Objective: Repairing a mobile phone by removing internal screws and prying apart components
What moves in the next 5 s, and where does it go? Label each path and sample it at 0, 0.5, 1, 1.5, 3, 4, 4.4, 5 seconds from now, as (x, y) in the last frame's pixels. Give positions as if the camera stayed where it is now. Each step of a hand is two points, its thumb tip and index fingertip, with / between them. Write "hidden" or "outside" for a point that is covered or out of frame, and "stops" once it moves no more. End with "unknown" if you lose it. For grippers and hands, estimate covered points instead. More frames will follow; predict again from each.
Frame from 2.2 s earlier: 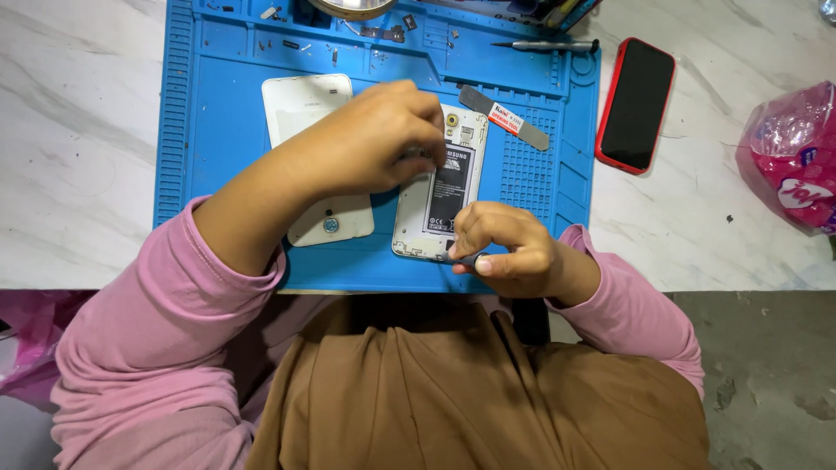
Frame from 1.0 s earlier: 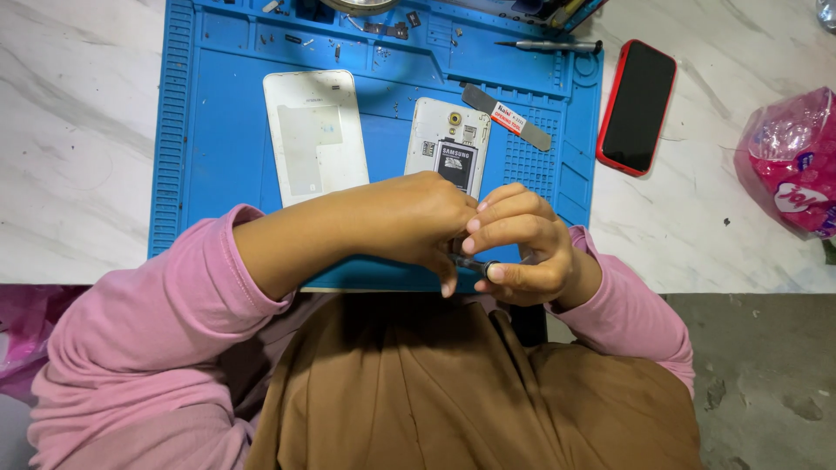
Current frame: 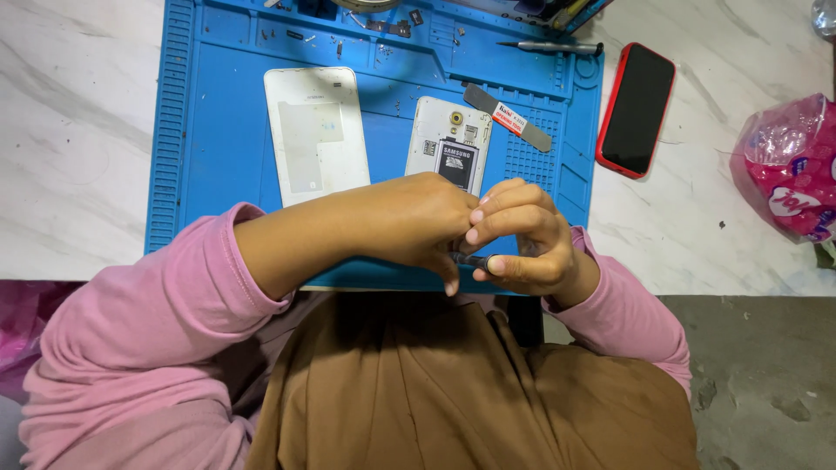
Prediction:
silver precision screwdriver: (474, 261) (472, 262) (475, 247) (475, 248) (460, 250) (464, 253) (468, 249) (474, 252)
left hand: (460, 298)/(445, 248) (463, 301)/(451, 253) (465, 280)/(461, 255) (461, 278)/(459, 256) (435, 253)/(431, 247) (431, 247)/(433, 244) (437, 245)/(437, 240) (439, 248)/(441, 243)
right hand: (473, 277)/(483, 271) (474, 275)/(481, 268) (478, 260)/(490, 253) (475, 259)/(489, 246) (458, 259)/(458, 249) (450, 270)/(455, 263) (452, 261)/(460, 255) (460, 259)/(471, 256)

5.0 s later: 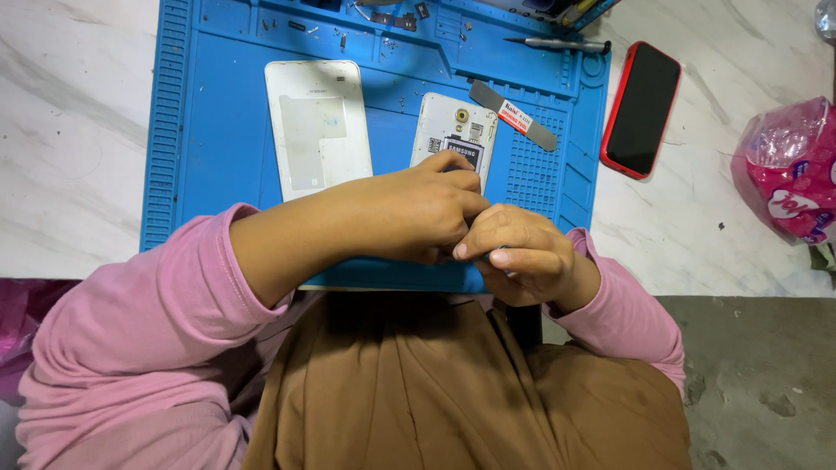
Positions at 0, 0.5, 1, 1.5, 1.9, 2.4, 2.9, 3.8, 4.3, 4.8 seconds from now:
silver precision screwdriver: (486, 253) (532, 248) (617, 205) (599, 191) (589, 187) (599, 188) (586, 194) (537, 220) (496, 235) (476, 237)
opened white Samsung phone with exposed battery: (455, 154) (449, 156) (441, 168) (425, 174) (424, 177) (435, 189) stops
left hand: (446, 247)/(448, 242) (463, 242)/(456, 238) (456, 249)/(436, 255) (483, 251)/(473, 251) (480, 250)/(466, 253) (483, 236)/(457, 230) (421, 134)/(430, 132) (399, 95)/(406, 99) (391, 90)/(402, 90) (403, 86)/(402, 89)
right hand: (470, 260)/(484, 259) (520, 258)/(592, 249) (627, 209)/(715, 192) (606, 190)/(684, 172) (596, 187)/(672, 166) (607, 191)/(686, 171) (589, 199)/(672, 182) (532, 226)/(597, 215) (486, 245)/(544, 233) (465, 250)/(514, 236)

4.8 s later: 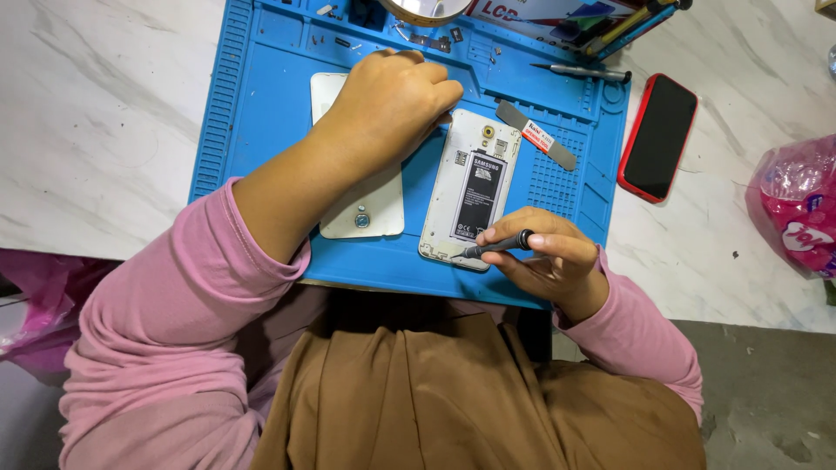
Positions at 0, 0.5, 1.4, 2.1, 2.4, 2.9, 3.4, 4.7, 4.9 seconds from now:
silver precision screwdriver: (496, 245) (493, 250) (488, 269) (494, 270) stops
opened white Samsung phone with exposed battery: (470, 191) (470, 191) (470, 191) (470, 191) (470, 191) (470, 191) (470, 191) (548, 206) (545, 192)
left hand: (432, 103)/(432, 106) (440, 119)/(451, 106) (466, 280)/(467, 269) (475, 290)/(485, 260) (470, 288)/(475, 262) (467, 291)/(473, 268) (468, 283)/(470, 268) (475, 307)/(471, 267) (472, 293)/(464, 261)
right hand: (484, 258)/(534, 244) (478, 262)/(530, 254) (478, 283)/(503, 283) (490, 278)/(514, 274) (489, 275)/(516, 271) (490, 275)/(516, 268) (490, 275)/(510, 267) (484, 272)/(498, 259) (489, 272)/(497, 263)

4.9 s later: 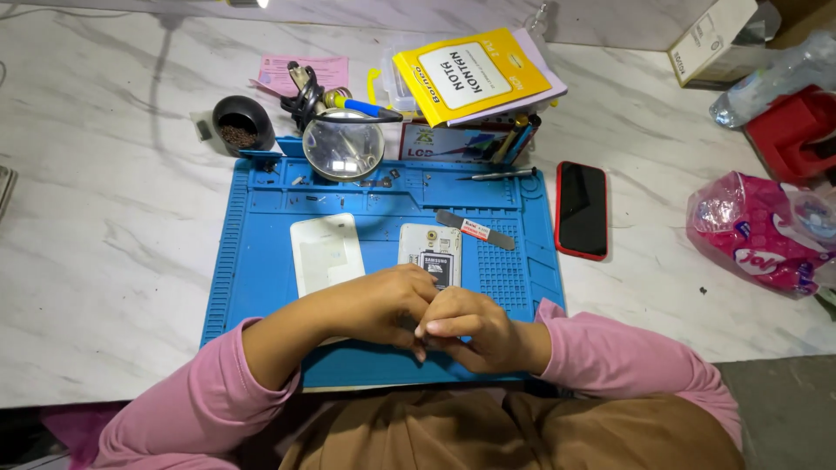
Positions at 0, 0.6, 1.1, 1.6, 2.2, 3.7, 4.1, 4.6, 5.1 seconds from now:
silver precision screwdriver: (431, 336) (425, 355) (433, 355) (421, 336) (423, 346) (426, 341) (429, 343) (441, 352) (442, 352)
left hand: (430, 366)/(418, 338) (420, 355)/(423, 330) (417, 348)/(424, 329) (418, 340)/(422, 328) (418, 347)/(430, 335) (419, 337)/(415, 334) (421, 337)/(413, 335) (425, 338)/(412, 331) (431, 332)/(416, 328)
right hand: (429, 342)/(424, 330) (419, 370)/(422, 365) (425, 368)/(416, 346) (431, 355)/(420, 347) (428, 354)/(430, 347) (439, 356)/(423, 353) (442, 357)/(426, 356) (435, 368)/(433, 373) (441, 368)/(444, 371)

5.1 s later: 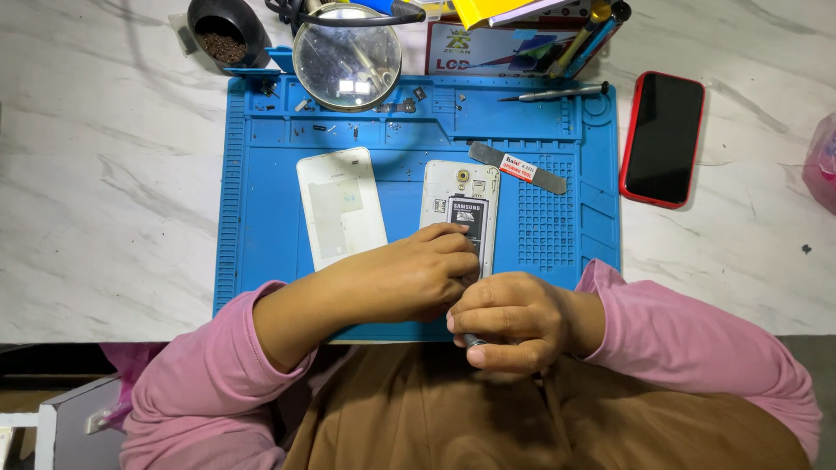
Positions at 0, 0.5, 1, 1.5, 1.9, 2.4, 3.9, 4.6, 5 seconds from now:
silver precision screwdriver: (469, 336) (474, 333) (473, 334) (476, 337) (478, 337) (483, 338) (481, 342) (479, 338) (537, 248)
left hand: (458, 294)/(442, 289) (455, 291)/(440, 291) (461, 297)/(446, 295) (459, 296)/(437, 295) (468, 292)/(451, 294) (461, 296)/(450, 298) (455, 298)/(437, 301) (465, 292)/(457, 291) (471, 296)/(472, 284)
right hand: (466, 351)/(470, 363) (464, 341)/(474, 360) (466, 343)/(475, 365) (470, 344)/(486, 361) (466, 338)/(487, 358) (471, 335)/(493, 361) (464, 347)/(488, 367) (466, 341)/(480, 365) (525, 263)/(582, 227)

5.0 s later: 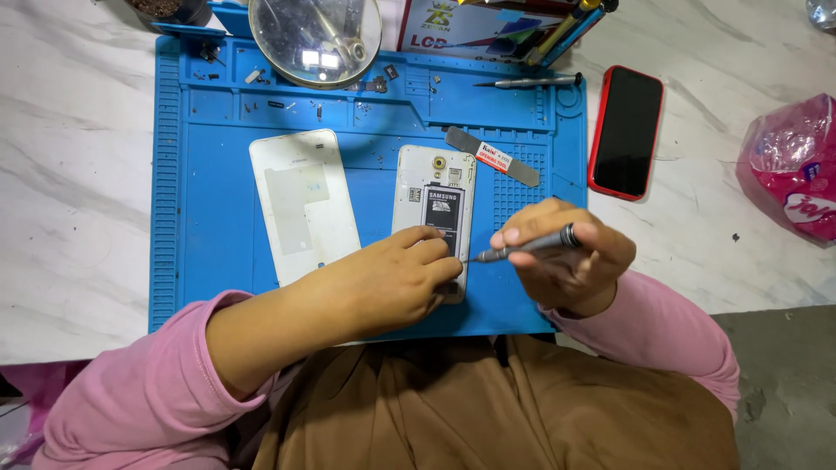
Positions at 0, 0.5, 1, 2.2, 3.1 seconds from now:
silver precision screwdriver: (526, 245) (467, 276) (467, 284) (475, 290) (483, 307)
left hand: (447, 290)/(446, 278) (439, 276)/(434, 267) (441, 284)/(432, 277) (445, 286)/(439, 274) (426, 301)/(423, 292)
right hand: (510, 259)/(577, 225) (462, 286)/(473, 273) (458, 297)/(465, 292) (466, 305)/(475, 301) (474, 325)/(469, 321)

